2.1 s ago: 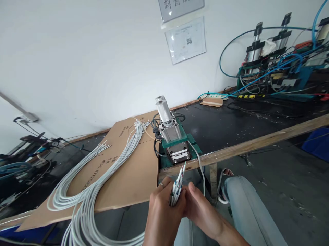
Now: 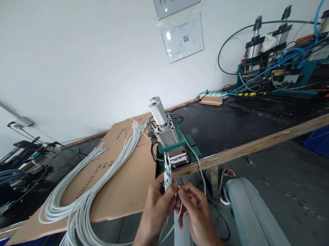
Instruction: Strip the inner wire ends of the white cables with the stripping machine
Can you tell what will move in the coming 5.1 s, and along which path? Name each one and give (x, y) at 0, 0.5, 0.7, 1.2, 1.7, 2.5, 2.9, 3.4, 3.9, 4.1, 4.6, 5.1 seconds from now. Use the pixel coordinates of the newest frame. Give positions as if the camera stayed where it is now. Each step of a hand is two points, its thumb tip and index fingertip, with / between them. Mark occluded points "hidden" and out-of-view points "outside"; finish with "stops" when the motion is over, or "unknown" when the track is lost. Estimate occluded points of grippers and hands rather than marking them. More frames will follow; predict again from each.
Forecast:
bundle of long white cables: (81, 212) (80, 211) (81, 210) (82, 211) (80, 217) (75, 220) (78, 216) (76, 218) (76, 218) (73, 220) (70, 233) outside
single white cable: (177, 218) (178, 218) (179, 215) (176, 186) (177, 183) (178, 186) (178, 189) (177, 182) (178, 181) (177, 182) (180, 209) outside
left hand: (179, 179)/(177, 189) (180, 177)/(179, 186) (184, 177)/(180, 190) (176, 170)/(175, 168) (173, 181)/(171, 173) (169, 169)/(165, 183) (168, 171)/(161, 189) (168, 174)/(161, 194) (167, 178)/(161, 197) (164, 179)/(162, 193) (167, 211)/(170, 216) (161, 224)/(161, 237)
right hand: (179, 190)/(175, 201) (179, 189)/(176, 199) (180, 190)/(175, 197) (182, 200)/(173, 197) (181, 197)/(171, 193) (182, 184)/(175, 181) (185, 189)/(176, 180) (185, 179)/(175, 173) (184, 179)/(175, 174) (185, 178)/(175, 175) (187, 212)/(177, 207) outside

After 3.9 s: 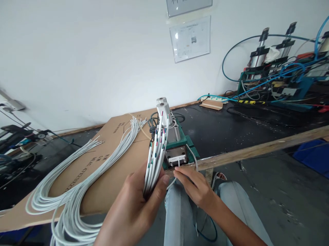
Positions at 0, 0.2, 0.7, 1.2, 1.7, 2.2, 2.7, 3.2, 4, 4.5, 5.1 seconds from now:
bundle of long white cables: (71, 208) (68, 210) (62, 224) (49, 245) (50, 243) outside (57, 242) (58, 241) (61, 234) (63, 232) (65, 228)
single white cable: (175, 180) (174, 180) (174, 208) outside hidden hidden hidden hidden hidden hidden hidden
single white cable: hidden hidden hidden hidden (171, 200) outside outside (174, 235) outside outside outside
left hand: (166, 175)/(159, 194) (164, 176)/(160, 189) (164, 208)/(166, 213) (155, 221)/(154, 234) (163, 222)/(159, 232) (163, 217)/(163, 230) (165, 220)/(162, 236) (164, 233)/(167, 242) (163, 217)/(160, 241) (164, 214)/(160, 235) (163, 212)/(161, 233)
right hand: (181, 178)/(172, 172) (181, 177)/(173, 173) (182, 211)/(172, 205) outside (179, 212)/(171, 208) (166, 232)/outside (166, 231)/outside (177, 237)/outside (166, 232)/outside (165, 230)/outside (164, 226)/outside

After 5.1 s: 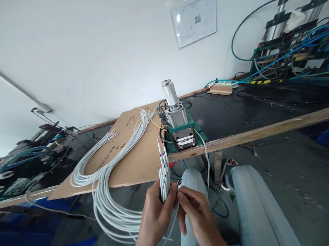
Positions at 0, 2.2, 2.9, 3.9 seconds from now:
bundle of long white cables: (102, 190) (101, 191) (101, 183) (105, 180)
single white cable: (176, 213) (180, 214) (186, 170) (183, 159)
left hand: (176, 183)/(175, 198) (177, 180)/(176, 191) (171, 157)/(173, 166) (170, 158)/(174, 163)
right hand: (177, 192)/(175, 211) (168, 219)/(167, 214) (191, 165)/(182, 158) (188, 152)/(182, 148)

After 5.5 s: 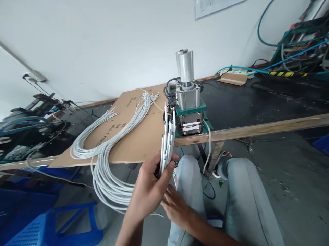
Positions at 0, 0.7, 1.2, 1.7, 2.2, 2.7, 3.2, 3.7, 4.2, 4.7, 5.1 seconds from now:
bundle of long white cables: (101, 169) (96, 167) (96, 164) (97, 166) (98, 165) (100, 166) (101, 164) (101, 163) (101, 163) (102, 159) (102, 156)
single white cable: hidden hidden hidden (183, 186) (181, 193) (193, 201) (174, 196) (171, 195) (174, 192) (178, 189) (191, 150)
left hand: (173, 162)/(177, 162) (175, 163)/(176, 170) (179, 165)/(179, 174) (175, 158)/(174, 167) (178, 165)/(177, 176) (174, 178)/(172, 183) (175, 169)/(172, 181) (174, 167)/(170, 181) (177, 166)/(175, 173) (177, 158)/(174, 166) (172, 150)/(167, 150)

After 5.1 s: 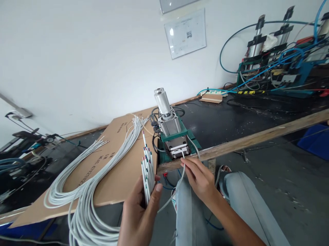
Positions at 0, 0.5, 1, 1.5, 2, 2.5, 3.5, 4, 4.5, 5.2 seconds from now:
bundle of long white cables: (83, 204) (85, 202) (85, 203) (82, 206) (70, 221) (58, 236) outside outside outside (59, 232)
single white cable: (181, 178) (181, 176) (180, 176) (181, 178) (180, 208) outside hidden hidden hidden hidden
left hand: (161, 181)/(159, 181) (163, 182)/(160, 183) (163, 184)/(160, 184) (164, 191)/(162, 189) unknown
right hand: (187, 167)/(180, 158) (186, 161)/(178, 155) (186, 161)/(178, 155) (185, 164)/(178, 158) (182, 193)/(173, 187) outside/(149, 229) (115, 234)/outside outside (103, 229)/outside (95, 196)/(129, 188)

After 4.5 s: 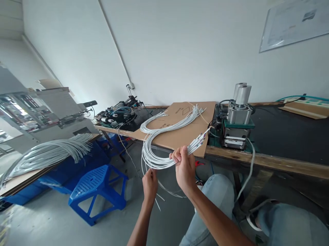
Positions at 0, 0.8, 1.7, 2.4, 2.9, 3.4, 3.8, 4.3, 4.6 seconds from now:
bundle of long white cables: (148, 149) (151, 143) (151, 145) (159, 141) (159, 138) (161, 137) (160, 137) (164, 137) (167, 137)
single white cable: hidden hidden hidden hidden hidden (212, 153) (206, 161) (202, 172) (202, 173)
left hand: (157, 169)/(154, 166) (154, 152)/(152, 150) (146, 153)/(143, 150) (188, 169)/(190, 166) (194, 163)/(187, 162) (196, 159)/(193, 164) (191, 153)/(188, 159) (194, 156)/(191, 159) (213, 155)/(206, 166)
right hand: (185, 144)/(182, 159) (189, 127)/(199, 135) (203, 161)/(207, 171) (206, 146)/(208, 155) (204, 153)/(202, 157) (217, 149)/(210, 154) (223, 154)/(215, 155) (212, 158)/(200, 166) (207, 160)/(207, 177)

